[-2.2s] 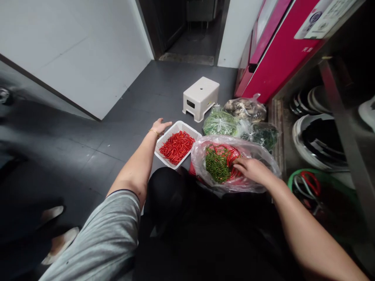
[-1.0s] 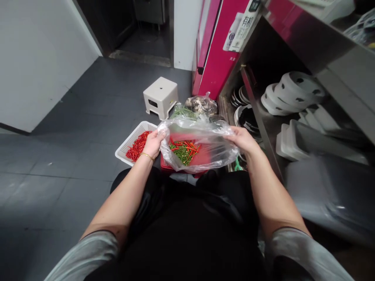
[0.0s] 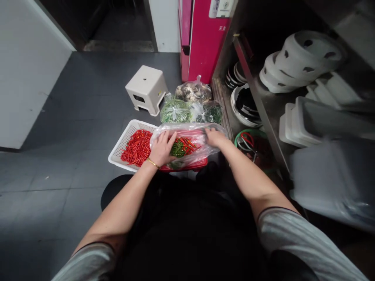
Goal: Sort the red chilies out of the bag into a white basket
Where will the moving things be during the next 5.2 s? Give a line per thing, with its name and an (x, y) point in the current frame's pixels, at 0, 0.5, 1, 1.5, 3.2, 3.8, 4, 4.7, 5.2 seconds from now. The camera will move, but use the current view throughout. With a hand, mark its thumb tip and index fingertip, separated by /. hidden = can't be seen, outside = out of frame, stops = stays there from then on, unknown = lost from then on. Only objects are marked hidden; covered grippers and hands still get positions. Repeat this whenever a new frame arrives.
bunch of red chilies: hidden hidden hidden hidden (179, 142) (179, 144) (179, 144) (168, 144) (178, 146)
left hand: (176, 158)/(177, 133) (187, 172)/(192, 156) unknown
right hand: (204, 137)/(204, 129) (201, 154)/(200, 155) (191, 146)/(194, 147) (184, 148)/(191, 152) (190, 147)/(188, 144) (183, 146)/(187, 151) (188, 140)/(188, 148) (204, 177)/(200, 173) (191, 141)/(191, 140)

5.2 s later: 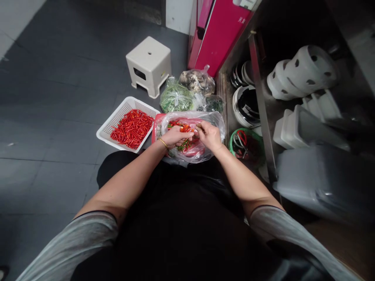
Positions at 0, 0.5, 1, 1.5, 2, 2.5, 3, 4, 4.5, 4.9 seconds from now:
bunch of red chilies: (185, 130) (180, 125) (185, 129) (178, 125) (178, 126) (177, 126) (178, 127) (175, 126) (180, 126) (172, 121)
left hand: (196, 134)/(190, 139) (191, 128)/(185, 131) (193, 134)/(188, 136) (191, 128)/(183, 131) unknown
right hand: (196, 128)/(195, 128) (198, 136)/(198, 134) (195, 126)/(194, 129) (194, 138)/(195, 140) (191, 133)/(193, 134) (191, 140)/(194, 139) (195, 143)/(196, 144) (188, 123)/(190, 126) (187, 122)/(190, 125) (183, 139)/(177, 133)

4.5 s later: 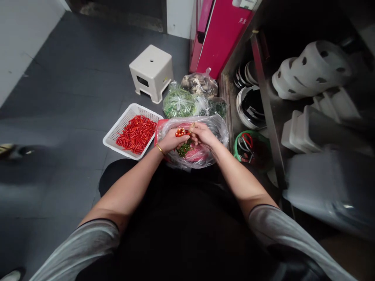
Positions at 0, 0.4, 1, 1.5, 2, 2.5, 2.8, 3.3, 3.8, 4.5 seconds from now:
bunch of red chilies: (181, 133) (172, 129) (173, 129) (176, 130) (185, 141) (169, 129) (170, 127) (177, 131) (177, 132) (168, 128)
left hand: (192, 137)/(185, 139) (183, 127)/(178, 130) (185, 130)/(179, 129) (189, 131)/(182, 134) (192, 152)/(189, 151) (180, 126)/(184, 126) (184, 128)/(177, 130) (189, 134)/(182, 134) (189, 131)/(183, 135) (181, 125)/(177, 128)
right hand: (188, 129)/(191, 131) (186, 144)/(180, 138) (201, 137)/(205, 136) (187, 139)/(187, 138) (188, 153)/(200, 156) (196, 146)/(193, 142) (200, 140)/(200, 141) (191, 138)/(194, 138) (184, 140)/(188, 147) (190, 140)/(192, 151)

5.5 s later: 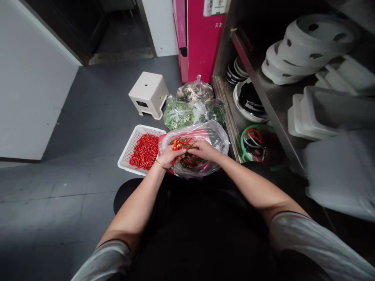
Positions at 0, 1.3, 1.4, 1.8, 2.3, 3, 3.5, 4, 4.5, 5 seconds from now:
bunch of red chilies: (178, 147) (170, 148) (173, 149) (175, 149) (173, 150) (170, 146) (149, 143) hidden hidden hidden
left hand: (189, 151)/(185, 152) (180, 145)/(177, 146) (183, 148)/(178, 149) (185, 151)/(182, 148) (180, 155)/(181, 150) (181, 147)/(178, 145) (158, 139)/(155, 140) (129, 132)/(122, 133) (169, 141)/(170, 141) (190, 151)/(191, 152)
right hand: (186, 152)/(190, 155) (189, 146)/(192, 145) (190, 146)/(193, 147) (182, 157)/(189, 162) (187, 150)/(197, 159) (183, 155)/(188, 157) (178, 154)/(182, 160) (198, 145)/(197, 140) (195, 147)/(197, 148) (187, 148)/(190, 153)

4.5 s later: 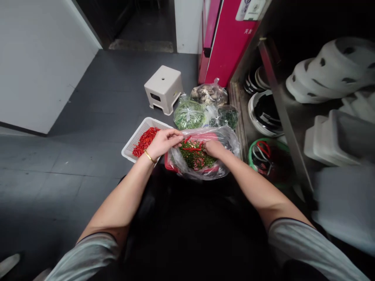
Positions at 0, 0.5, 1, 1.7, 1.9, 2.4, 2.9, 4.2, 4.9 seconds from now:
bunch of red chilies: hidden (197, 149) (197, 152) (189, 143) (186, 164) (176, 140) (178, 141) (168, 134) (171, 138)
left hand: (184, 139)/(183, 138) (202, 152)/(201, 153) (195, 149)/(194, 158) (195, 147)/(192, 152) (189, 159)/(186, 162) (180, 138)/(182, 139) (189, 135)/(185, 142) (177, 130)/(171, 134) (182, 134)/(178, 138)
right hand: (203, 149)/(204, 149) (198, 148)/(200, 153) (200, 145)/(201, 153) (192, 142)/(198, 151) (202, 136)/(207, 146) (202, 156)/(201, 154) unknown

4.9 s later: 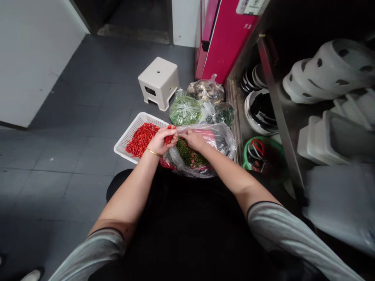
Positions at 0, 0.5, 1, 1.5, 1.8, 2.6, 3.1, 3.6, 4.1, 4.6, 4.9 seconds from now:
bunch of red chilies: (169, 135) (184, 137) (174, 136) (175, 136) (174, 135) (181, 142) (184, 141) (187, 141) (187, 144) (188, 145) (172, 136)
left hand: (181, 132)/(176, 135) (193, 142)/(187, 140) (182, 136)/(182, 139) (186, 136)/(182, 137) (186, 136)/(180, 138) (191, 142)/(189, 147) unknown
right hand: (186, 138)/(182, 136) (189, 135)/(192, 135) (192, 151)/(186, 146) (195, 144)/(196, 144) (195, 148)/(196, 146) (192, 147)/(195, 145) (191, 151)/(194, 146) (193, 149)/(195, 153) (195, 139)/(199, 144) (194, 140)/(196, 144) (196, 148)/(192, 146)

